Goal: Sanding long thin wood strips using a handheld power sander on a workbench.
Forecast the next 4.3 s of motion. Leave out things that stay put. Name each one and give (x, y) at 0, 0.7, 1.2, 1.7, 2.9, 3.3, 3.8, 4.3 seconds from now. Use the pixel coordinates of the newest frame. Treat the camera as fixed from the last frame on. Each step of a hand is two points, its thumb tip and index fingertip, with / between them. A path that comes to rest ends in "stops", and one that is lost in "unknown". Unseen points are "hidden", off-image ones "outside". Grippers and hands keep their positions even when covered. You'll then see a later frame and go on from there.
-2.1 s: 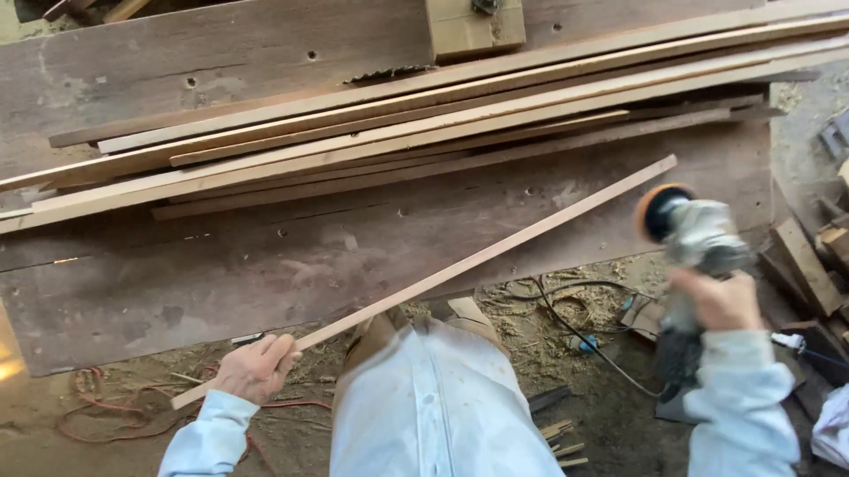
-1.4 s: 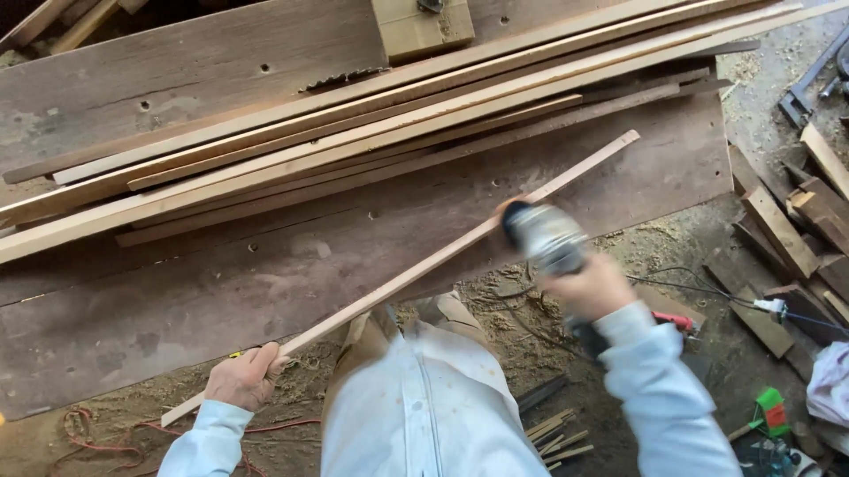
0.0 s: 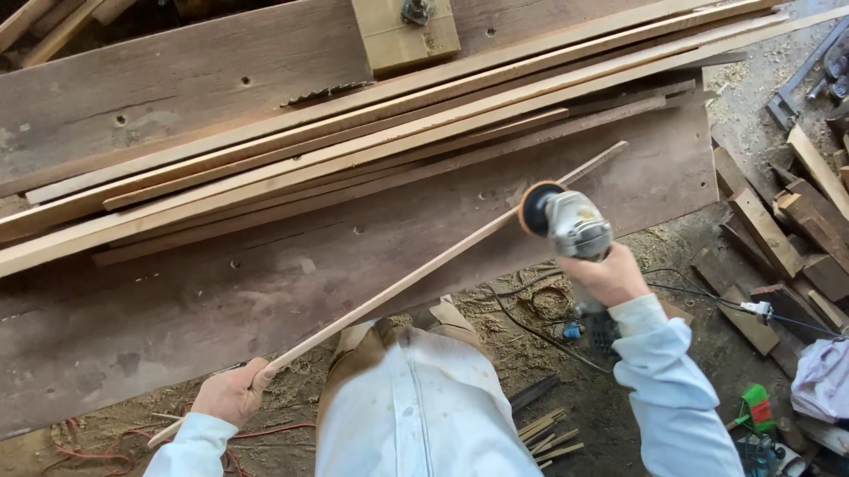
handheld power sander with orange disc: (577, 236) (528, 262) (574, 239) (607, 234) (605, 218) (443, 296) (670, 187) (422, 322)
shorter thin pinkish wood strip: (395, 288) (407, 285) (402, 292) (416, 284) (414, 281) (408, 282) (424, 272) (431, 273)
left hand: (270, 371)/(259, 382) (273, 373)/(261, 383) (270, 374)/(258, 384) (277, 378)/(268, 392) (275, 364)/(276, 390) (278, 360)/(266, 388) (280, 362)/(266, 389) (293, 365)/(272, 375)
right hand: (560, 267)/(566, 258) (510, 295)/(523, 301) (560, 268)/(563, 269) (588, 259)/(594, 252) (594, 251)/(597, 245) (442, 335)/(456, 313) (649, 201)/(659, 194) (430, 363)/(443, 333)

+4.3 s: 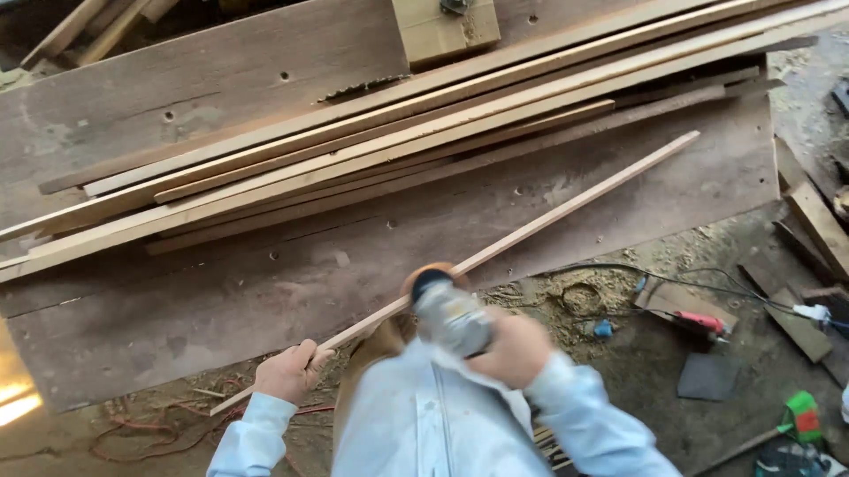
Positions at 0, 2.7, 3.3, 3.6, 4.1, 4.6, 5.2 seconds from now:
handheld power sander with orange disc: (454, 318) (739, 369) (763, 347) (735, 380) (566, 355) (354, 338) (670, 253)
long thin pale wood strip: (418, 140) (385, 149) (429, 224) (413, 262) (348, 311) (388, 288) (380, 286)
left hand: (327, 354)/(307, 364) (343, 172)/(337, 153) (358, 254)/(357, 248) (310, 309)/(306, 301) (286, 333)/(274, 334) (290, 318)/(281, 310) (289, 317)/(276, 310)
right hand: (462, 359)/(474, 329) (741, 363)/(718, 361) (742, 341)/(739, 343) (704, 376)/(709, 369) (536, 383)/(552, 364) (351, 389)/(386, 353) (645, 275)/(655, 271)

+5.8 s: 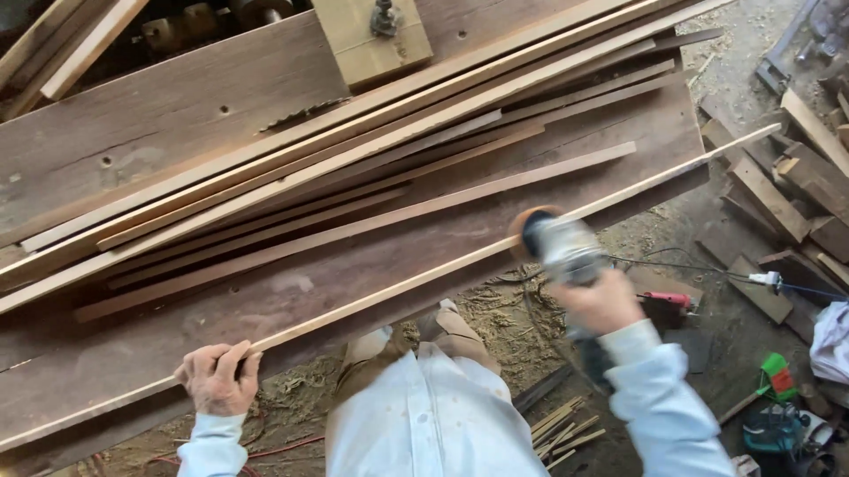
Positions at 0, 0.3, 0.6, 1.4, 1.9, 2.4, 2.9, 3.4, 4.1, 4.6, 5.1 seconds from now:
handheld power sander with orange disc: (564, 258) (392, 321) (397, 335) (708, 214) (624, 230) (658, 229) (414, 323) (524, 267) (676, 220) (403, 292) (442, 282)
long thin pale wood strip: (365, 302) (326, 313) (256, 338) (271, 333) (279, 331) (272, 332) (270, 324) (270, 323) (279, 322) (285, 318) (270, 324)
left hand: (259, 353)/(246, 345) (232, 352)/(225, 351) (247, 356)/(222, 339) (289, 337)/(270, 330) (284, 335)/(267, 332) (289, 338)/(270, 334) (291, 316)/(277, 315) (283, 311)/(266, 330) (283, 316)/(268, 330) (263, 317)/(268, 321) (287, 316)/(273, 320)
right hand: (550, 284)/(559, 289) (394, 363)/(421, 333) (400, 374)/(414, 339) (687, 226)/(692, 229) (611, 256)/(614, 257) (637, 251)/(642, 253) (419, 361)/(435, 333) (510, 297)/(522, 297) (655, 241)/(662, 240) (395, 341)/(431, 309) (431, 322)/(455, 302)

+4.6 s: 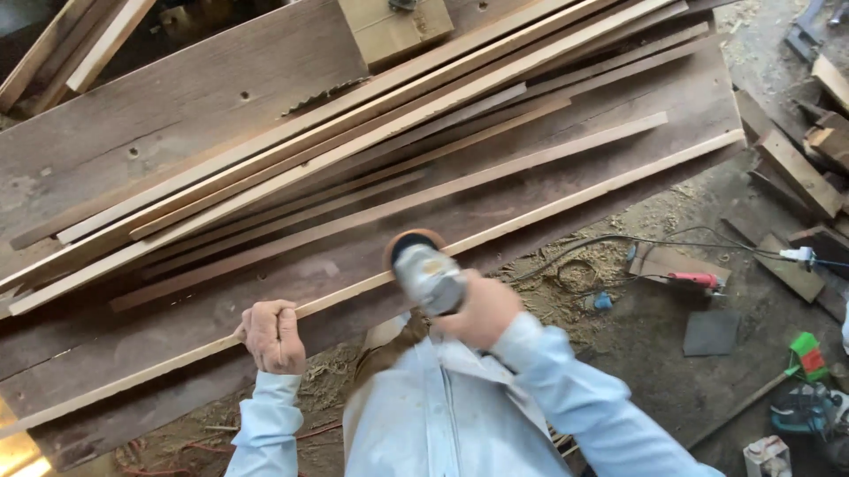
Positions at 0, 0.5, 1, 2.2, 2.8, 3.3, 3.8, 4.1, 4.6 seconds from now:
handheld power sander with orange disc: (428, 278) (467, 267) (633, 216) (435, 298) (779, 169) (447, 290) (626, 214) (782, 166) (492, 288)
long thin pale wood strip: (312, 307) (296, 313) (293, 314) (297, 303) (299, 304) (308, 294) (301, 295) (299, 299) (320, 298)
left hand: (290, 306)/(295, 311) (313, 306)/(300, 310) (308, 306)/(298, 312) (318, 306)/(309, 293) (319, 303)/(310, 290) (315, 300)/(307, 285) (313, 297)/(301, 282) (312, 300)/(302, 284) (327, 301)/(319, 284)
right hand: (422, 327)/(456, 295) (459, 307)/(481, 287) (614, 242)/(619, 241) (438, 334)/(459, 314) (751, 182)/(763, 190) (446, 339)/(457, 314) (614, 245)/(614, 252) (756, 178)/(767, 188) (490, 336)/(500, 307)

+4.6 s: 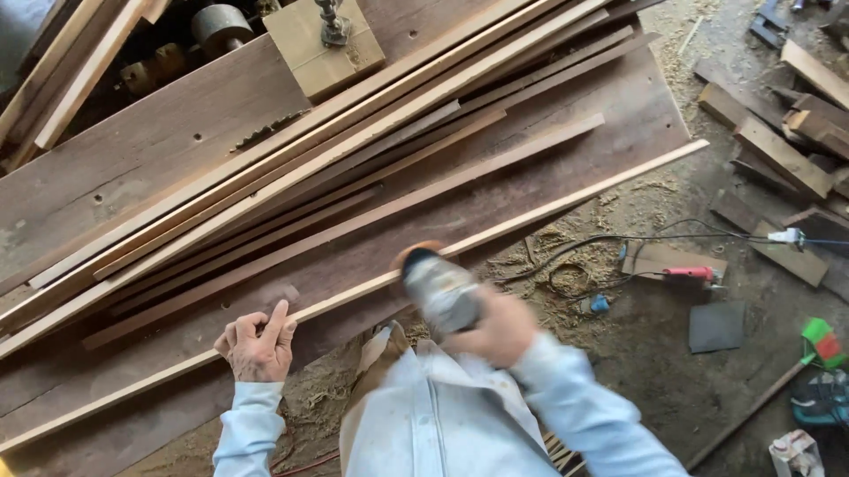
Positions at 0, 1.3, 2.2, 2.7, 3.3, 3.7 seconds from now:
handheld power sander with orange disc: (442, 294) (513, 269) (691, 187) (588, 229) (355, 287) (282, 313)
long thin pale wood strip: (292, 319) (292, 312) (284, 318) (308, 308) (272, 305) (272, 305)
left hand: (293, 322)/(285, 306) (302, 317)/(289, 300) (296, 315)/(284, 302) (308, 310)/(298, 297) (280, 361)/(270, 334) (324, 366)/(237, 337)
right hand: (440, 341)/(454, 313) (510, 309)/(515, 284) (665, 213)/(674, 214) (573, 257)/(583, 267) (340, 336)/(362, 306) (303, 375)/(296, 335)

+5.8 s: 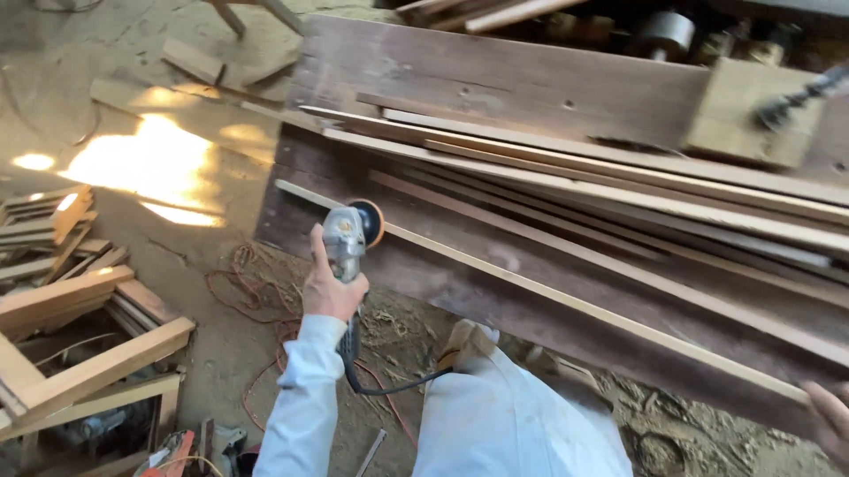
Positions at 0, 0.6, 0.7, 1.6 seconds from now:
handheld power sander with orange disc: (345, 242) (645, 376) (637, 372) (281, 202)
long thin pale wood strip: (710, 352) (738, 368) (741, 370) (709, 396)
left hand: (356, 279)/(314, 225) (620, 418)/(645, 358) (616, 418)/(637, 357) (299, 230)/(250, 185)
right hand: (810, 404)/(802, 378) (803, 405)/(805, 387) (803, 406)/(805, 386) (770, 427)/(780, 423)

